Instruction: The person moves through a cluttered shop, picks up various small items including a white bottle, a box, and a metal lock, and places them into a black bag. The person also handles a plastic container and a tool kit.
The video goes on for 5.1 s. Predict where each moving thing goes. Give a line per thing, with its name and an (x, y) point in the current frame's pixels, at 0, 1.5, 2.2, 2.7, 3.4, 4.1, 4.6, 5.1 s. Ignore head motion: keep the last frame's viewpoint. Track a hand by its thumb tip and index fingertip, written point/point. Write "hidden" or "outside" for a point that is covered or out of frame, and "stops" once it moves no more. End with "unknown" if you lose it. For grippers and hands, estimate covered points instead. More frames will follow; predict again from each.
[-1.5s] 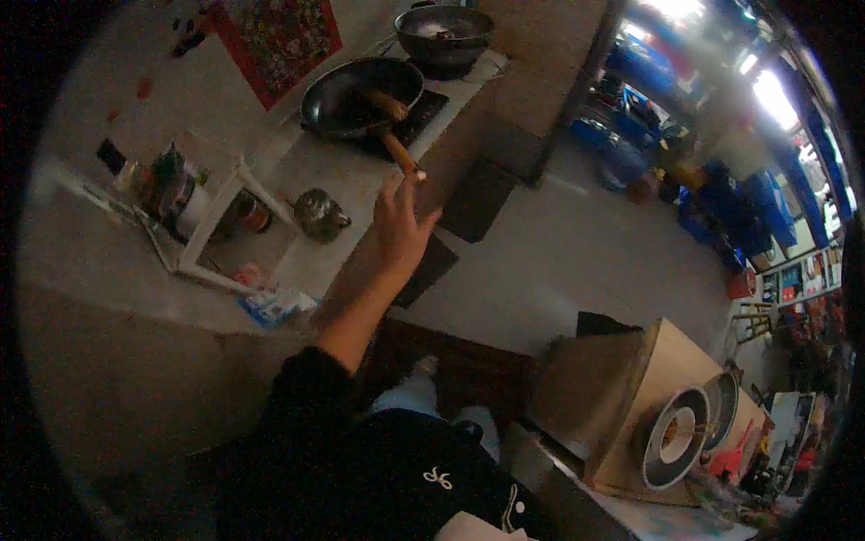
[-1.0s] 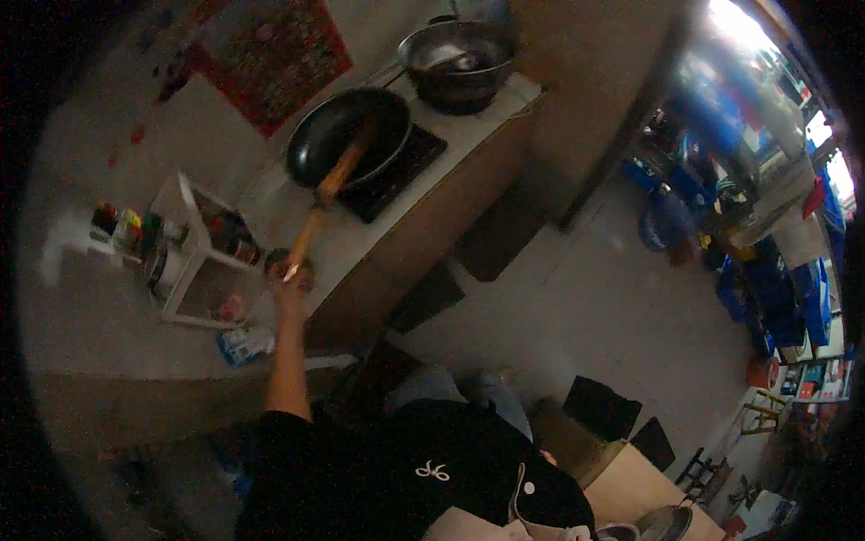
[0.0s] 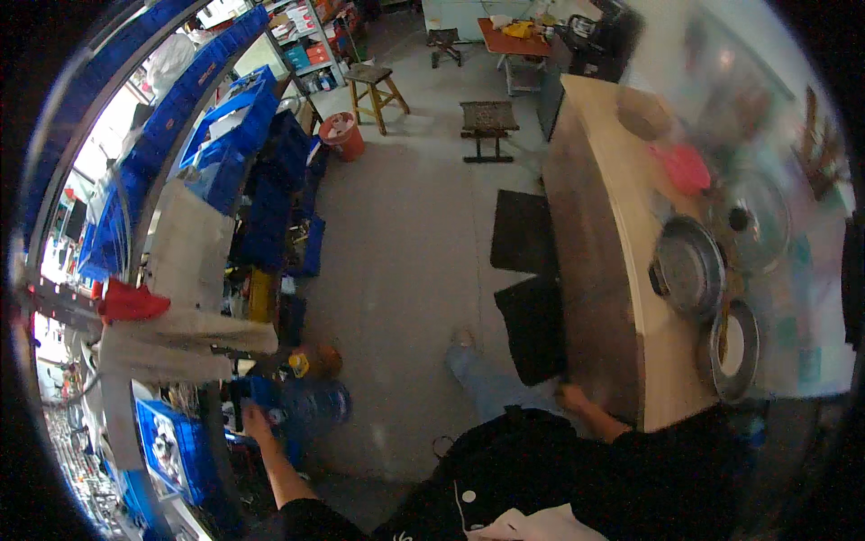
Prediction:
left hand: (260, 405)/(266, 407) (359, 152)/(358, 159) (355, 54)/(354, 59) (357, 53)/(356, 59) (335, 84)/(337, 91) (244, 116)/(246, 120) (201, 131)/(202, 135) (180, 139)/(181, 143)
right hand: (555, 400)/(558, 396) (479, 47)/(481, 50) (448, 29)/(450, 34) (405, 25)/(407, 26) (337, 42)/(338, 45) (272, 73)/(274, 74) (238, 86)/(240, 87) (208, 101)/(210, 101)

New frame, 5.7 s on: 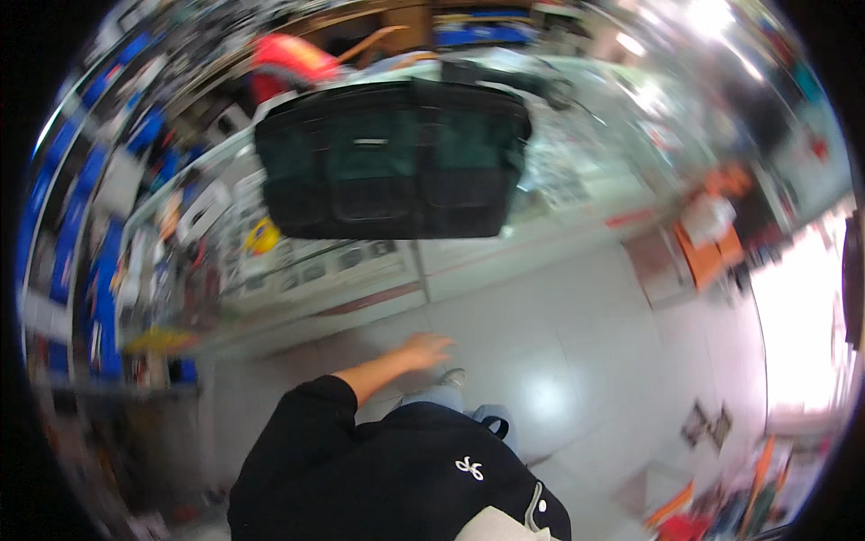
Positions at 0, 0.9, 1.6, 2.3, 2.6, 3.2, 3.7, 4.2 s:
small white plastic bottle: hidden (157, 253) (157, 253) (165, 245) (164, 253) (159, 251) (147, 307) (145, 311)
left hand: (435, 362)/(440, 347) (367, 515)/(364, 505) (240, 477)/(242, 474) (151, 298)/(150, 288) (166, 306)/(162, 276) (162, 312)/(157, 277) (146, 311)/(147, 297) (145, 315)/(144, 303)
right hand: (517, 485)/(516, 485) (378, 379)/(373, 372) (178, 289)/(177, 274) (167, 252)/(165, 235) (169, 260)/(168, 237) (160, 259)/(161, 234) (162, 243)/(163, 230) (182, 235)/(187, 223)

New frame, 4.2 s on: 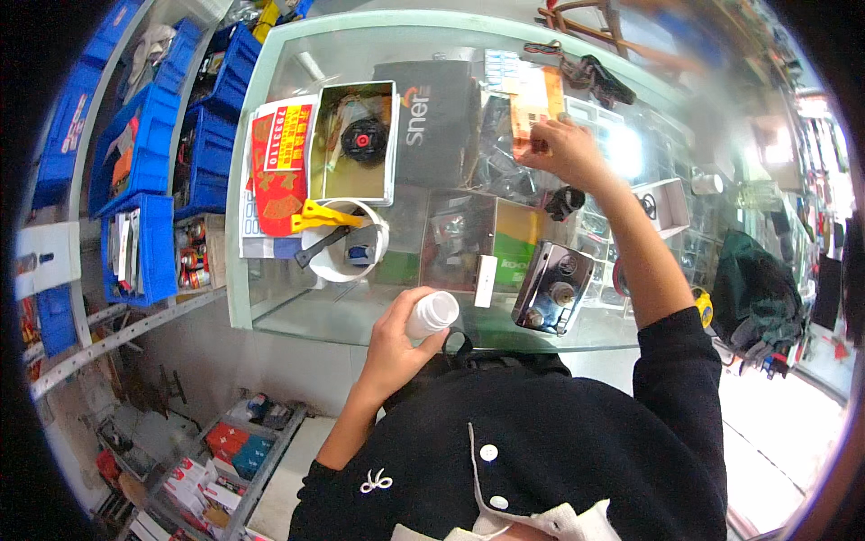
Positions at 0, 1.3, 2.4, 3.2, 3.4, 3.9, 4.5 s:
small white plastic bottle: (432, 314) (469, 344) (166, 300) (250, 159) (226, 183) (242, 249) (246, 247)
yellow sheet of sticker labels: (501, 72) (497, 292) (197, 281) (293, 159) (259, 162) (265, 224) (275, 214)
orange and white flat packet: (537, 108) (517, 103) (289, 164) (292, 156) stops
small metal key ring: hidden hidden (421, 303) (421, 303) (421, 303) (440, 307) (382, 315)
left hand: (446, 331)/(431, 294) (481, 372)/(481, 316) (174, 304)/(162, 276) (261, 167)/(254, 153) (241, 191)/(232, 175) (259, 258)/(242, 230) (261, 258)/(246, 229)
right hand: (524, 160)/(540, 146) (526, 154)/(525, 138) (305, 102)/(309, 92) (398, 233)/(405, 220) (430, 288)/(443, 262) (437, 310)/(450, 299) (388, 319)/(385, 293)

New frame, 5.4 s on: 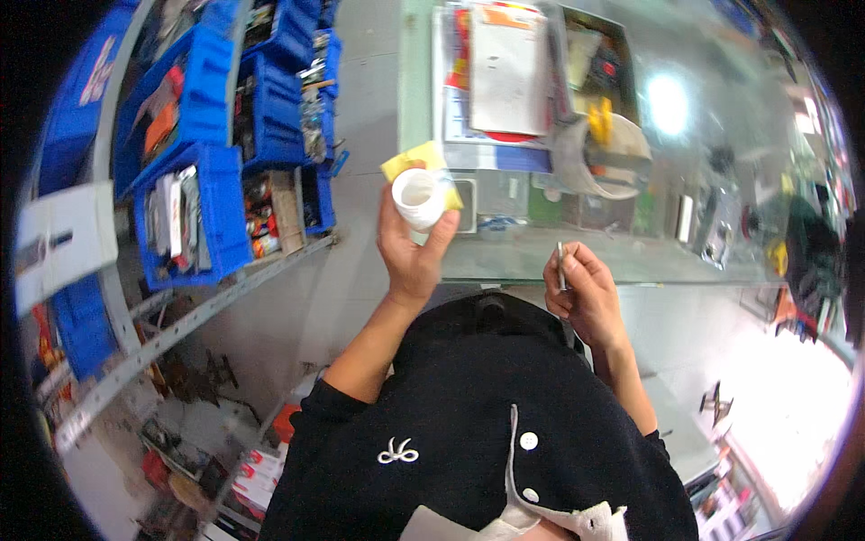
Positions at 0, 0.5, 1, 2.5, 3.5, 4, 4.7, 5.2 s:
small white plastic bottle: (419, 197) (379, 220) (310, 179) (304, 158) (320, 7) outside outside outside
yellow sheet of sticker labels: (420, 166) (417, 218) (306, 182) (285, 82) outside outside hidden hidden
thin metal pin: (561, 266) (458, 286) (333, 244) hidden hidden hidden hidden hidden
left hand: (450, 209)/(418, 168) (364, 226)/(406, 197) (265, 184)/(301, 160) (275, 86)/(277, 90) outside outside outside outside
right hand: (566, 258)/(557, 266) (521, 250)/(527, 228) (537, 196)/(542, 190) (369, 101)/(375, 101) outside outside outside outside

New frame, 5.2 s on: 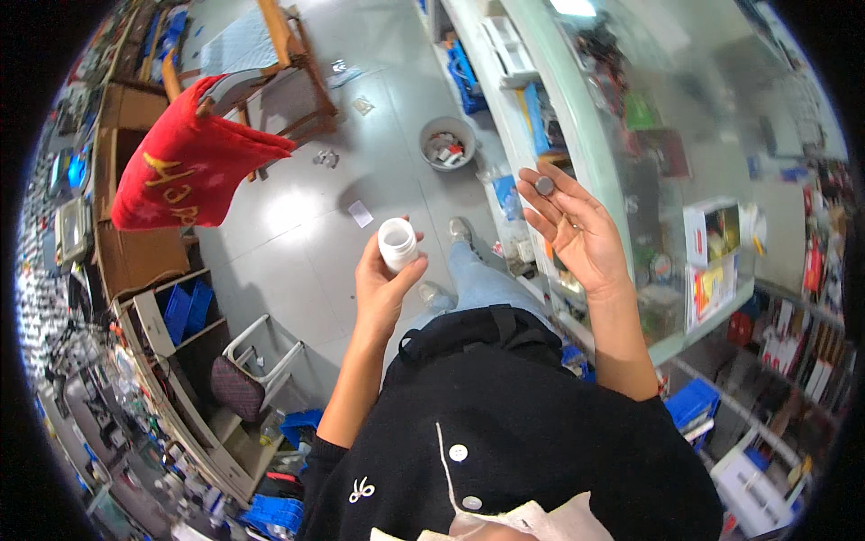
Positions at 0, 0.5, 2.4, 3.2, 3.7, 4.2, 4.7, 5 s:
small white plastic bottle: (397, 243) (337, 266) outside stops
small round metal disc: (545, 185) (467, 146) hidden hidden hidden hidden hidden hidden
white cardboard box tray: (656, 16) (656, 16) (656, 16) (656, 21) (653, 25) (684, 93) (643, 153) (619, 176)
coiled black cable: hidden hidden (663, 22) (663, 22) (662, 26) (704, 94) (625, 174) (643, 222)
black elastic loop: hidden hidden hidden (645, 14) (643, 15) (689, 73) (641, 139) (611, 158)
left hand: (423, 260)/(402, 221) (362, 268)/(343, 255) (523, 42)/(528, 65) outside (619, 9)/(626, 4) (621, 40)/(636, 44) (585, 95)/(601, 99) (567, 111)/(575, 109)
right hand: (562, 195)/(541, 169) (491, 121)/(489, 117) (642, 91)/(651, 94) (673, 111)/(661, 99) (661, 92)/(652, 85) (710, 150)/(728, 143) (621, 202)/(642, 187) (646, 226)/(658, 222)

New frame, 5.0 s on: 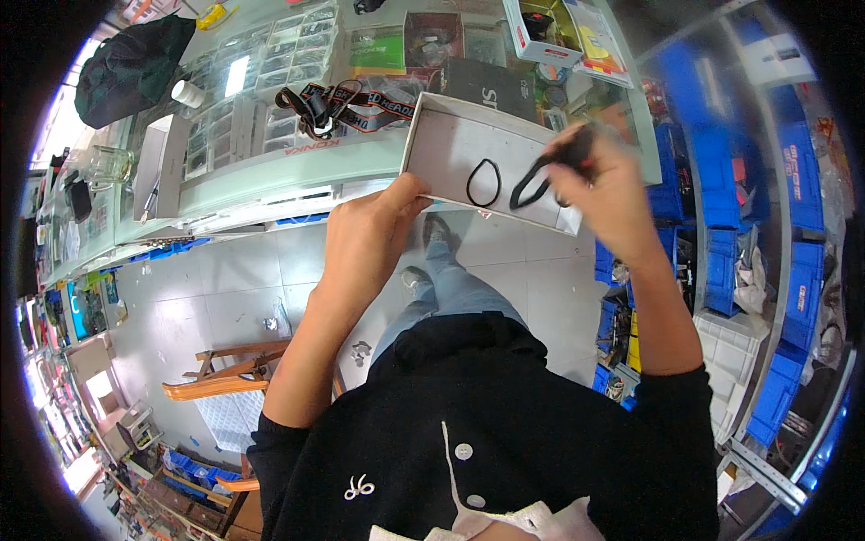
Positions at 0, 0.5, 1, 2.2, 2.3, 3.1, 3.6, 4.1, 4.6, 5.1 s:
white cardboard box tray: (493, 162) (472, 177) (338, 150) (212, 150) (183, 157) (181, 156) (173, 172) (253, 173) (232, 297) (238, 270)
white cardboard box lid: (160, 168) (160, 168) (160, 168) (160, 168) (160, 168) (160, 168) (174, 173) (265, 168) (243, 289) (250, 264)
coiled black cable: (554, 168) (514, 208) (567, 115) (200, 197) (165, 218) (183, 244) (226, 237) (461, 149) outside outside
black elastic loop: (484, 183) (478, 209) hidden hidden hidden hidden hidden hidden hidden hidden
silver penlight tool: (153, 194) (153, 194) (153, 194) (150, 172) (122, 175) (181, 151) (183, 180) (271, 184) (248, 295) hidden
left hand: (418, 203)/(416, 194) (413, 239)/(419, 224) (302, 242)/(294, 229) (152, 189)/(147, 205) (124, 191)/(123, 210) (182, 166)/(171, 171) (159, 173)/(155, 179) (228, 168)/(227, 182) (219, 306)/(225, 312) (222, 282)/(227, 289)
right hand: (560, 170)/(559, 152) (504, 202)/(498, 180) (504, 113)/(507, 113) (210, 197)/(199, 185) (180, 211)/(171, 201) (204, 246)/(195, 228) (255, 250)/(248, 220) (432, 151)/(430, 143) outside outside

